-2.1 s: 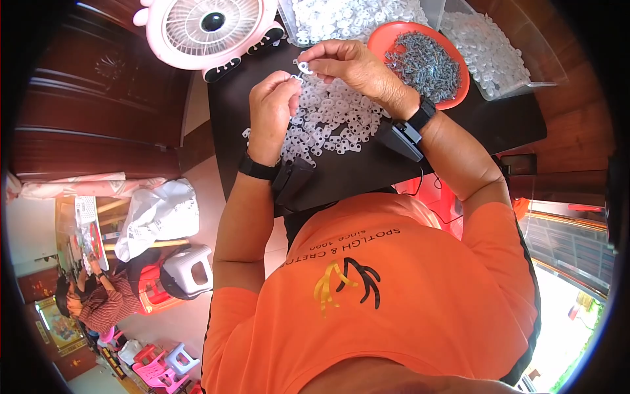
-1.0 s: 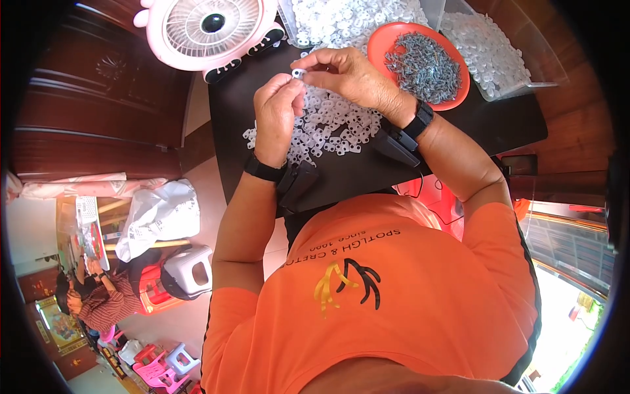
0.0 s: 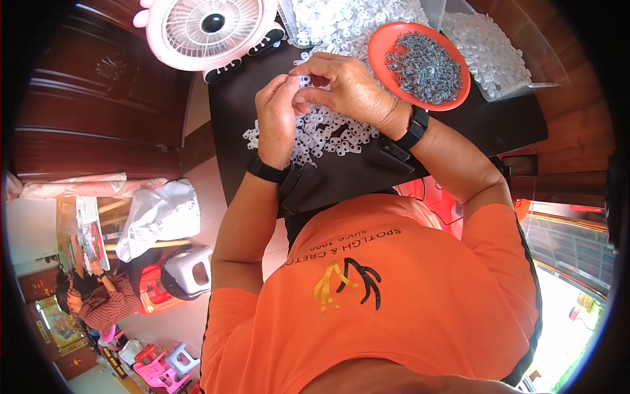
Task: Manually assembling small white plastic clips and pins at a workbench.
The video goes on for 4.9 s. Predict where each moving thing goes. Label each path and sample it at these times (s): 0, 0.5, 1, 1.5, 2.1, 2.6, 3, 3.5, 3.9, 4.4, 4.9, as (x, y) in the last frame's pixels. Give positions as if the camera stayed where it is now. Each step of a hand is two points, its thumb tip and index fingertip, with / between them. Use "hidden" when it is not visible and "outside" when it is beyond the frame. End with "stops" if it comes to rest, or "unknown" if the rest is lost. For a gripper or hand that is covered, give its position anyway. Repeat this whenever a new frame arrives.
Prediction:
white plastic clip base: hidden hidden hidden hidden hidden hidden (305, 86) (303, 76) (302, 79) (255, 87) (206, 102)
left hand: (293, 79)/(307, 84) (291, 79)/(306, 86) (293, 78)/(308, 87) (277, 74)/(289, 88) (261, 68)/(274, 77) (264, 69)/(277, 77) (282, 73)/(292, 84) (303, 82)/(308, 90) (302, 82)/(306, 89) (261, 67)/(277, 79) (143, 105)/(156, 99)
right hand: (303, 95)/(294, 72) (304, 94)/(296, 75) (304, 92)/(298, 81) outside (324, 104)/(316, 95) (316, 111)/(312, 107) (311, 84)/(303, 77) (310, 75)/(305, 70) (309, 80)/(311, 78) (303, 75)/(298, 76) (276, 204)/(253, 188)

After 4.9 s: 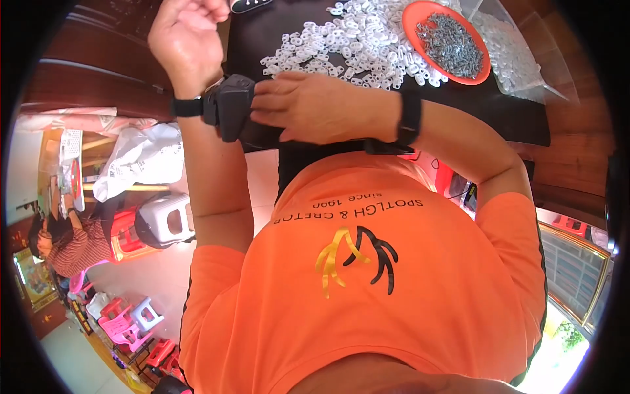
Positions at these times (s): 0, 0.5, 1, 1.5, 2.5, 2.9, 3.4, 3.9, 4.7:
white plastic clip base: (239, 14) (186, 23) (215, 20) (254, 13) (300, 7) (298, 8) (333, 19) stops
pile of white plastic clip pieces: (345, 51) (352, 40) (361, 33) (357, 37) (364, 44) stops
left hand: outside (177, 27)/(187, 26) (209, 23)/(217, 26) (247, 14)/(253, 20) (294, 6)/(300, 12) (290, 7)/(297, 10) (327, 19)/(334, 28) (330, 20)/(332, 30) (325, 22)/(330, 29)
right hand: (282, 132)/(261, 112) (291, 81)/(278, 64) (313, 103)/(296, 73) (338, 116)/(324, 73) (359, 50)/(360, 45) (361, 51)/(360, 45) (357, 8)/(349, 5) (351, 14)/(342, 12) (370, 20)/(368, 18)

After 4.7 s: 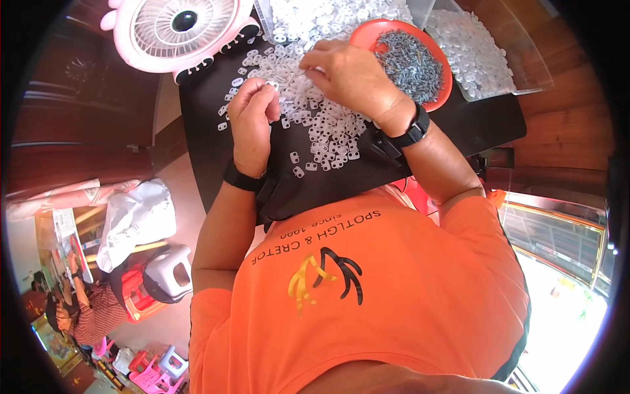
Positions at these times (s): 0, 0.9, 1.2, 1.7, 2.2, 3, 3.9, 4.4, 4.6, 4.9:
white plastic clip base: (273, 85) (268, 78) (268, 79) (273, 80) (285, 84) (289, 88) (259, 79) (279, 86) (287, 90) (291, 90)
white plastic clip cover: hidden hidden hidden hidden hidden hidden hidden (299, 71) (294, 77) (289, 81)
left hand: (268, 87)/(276, 92) (267, 82)/(275, 90) (266, 83)/(274, 91) (270, 84)/(278, 93) (284, 86)/(289, 94) (286, 91)/(292, 98) (254, 82)/(264, 89) (274, 87)/(279, 97) (282, 90)/(288, 100) (286, 91)/(292, 101)
right hand: (314, 69)/(312, 65) (386, 63)/(378, 59) (379, 54)/(374, 48) (382, 35)/(376, 29) (292, 66)/(286, 60) (290, 76)/(285, 71) (320, 85)/(318, 79) (305, 74)/(305, 75) (301, 75)/(295, 80) (297, 77)/(291, 82)

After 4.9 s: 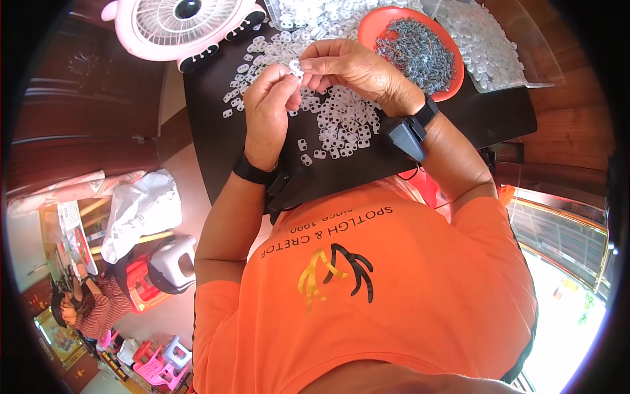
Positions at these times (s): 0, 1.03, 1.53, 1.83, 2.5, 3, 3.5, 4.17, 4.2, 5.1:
white plastic clip cover: (296, 67) (304, 66) (305, 67) (303, 70) (293, 68) (295, 72) (295, 75) (298, 82) (296, 83) hidden
right hand: (305, 63)/(299, 68) (311, 64)/(313, 71) (310, 65)/(310, 72) (309, 70)/(312, 75) (302, 78)/(296, 64) (302, 85)/(294, 67) (296, 92)/(290, 70) (298, 95)/(292, 79) (297, 96)/(291, 80) (299, 91)/(297, 77)

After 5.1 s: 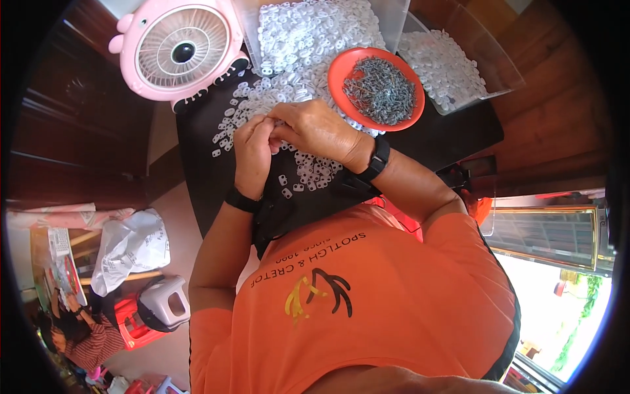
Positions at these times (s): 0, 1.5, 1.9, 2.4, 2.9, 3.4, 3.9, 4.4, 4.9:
small metal pin: hidden hidden hidden hidden hidden hidden hidden (352, 88) (327, 94)
left hand: (268, 118)/(279, 129) (242, 108)/(253, 116) (249, 107)/(259, 116) (262, 111)/(275, 120) (272, 120)/(281, 124) (267, 117)/(273, 124) (271, 118)/(273, 129) stops
right hand: (278, 132)/(275, 120) (351, 55)/(349, 48) (293, 137)/(295, 129) (288, 113)/(283, 108) (285, 127)/(273, 117) (348, 82)/(347, 80) (352, 80)/(355, 81) (351, 89)/(352, 85) (349, 74)/(361, 78)

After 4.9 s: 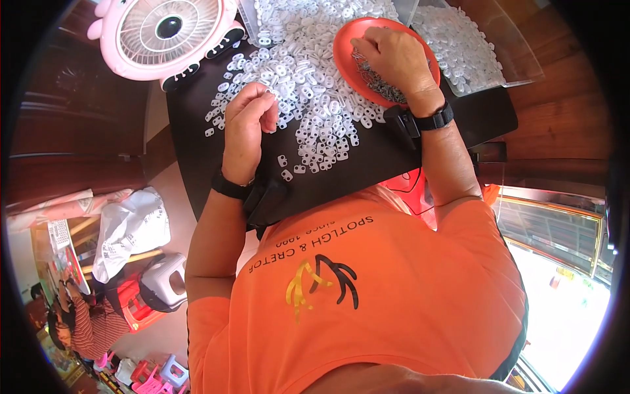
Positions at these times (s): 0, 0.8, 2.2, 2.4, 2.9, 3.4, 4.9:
white plastic clip base: (273, 93) (271, 91) (269, 87) (249, 81) (229, 78) (238, 79) (266, 87)
small metal pin: (333, 66) (270, 84) hidden hidden hidden hidden hidden
left hand: (266, 95)/(273, 105) (267, 94)/(274, 103) (272, 93)/(276, 104) (247, 84)/(254, 93) (228, 80)/(236, 89) (235, 81)/(244, 90) (258, 88)/(269, 90)
right hand: (358, 45)/(371, 50) (274, 78)/(274, 84) (273, 89)/(278, 86) (279, 90)/(276, 80) (289, 163)/(287, 159) (307, 68)/(305, 62) (281, 84)/(269, 78)

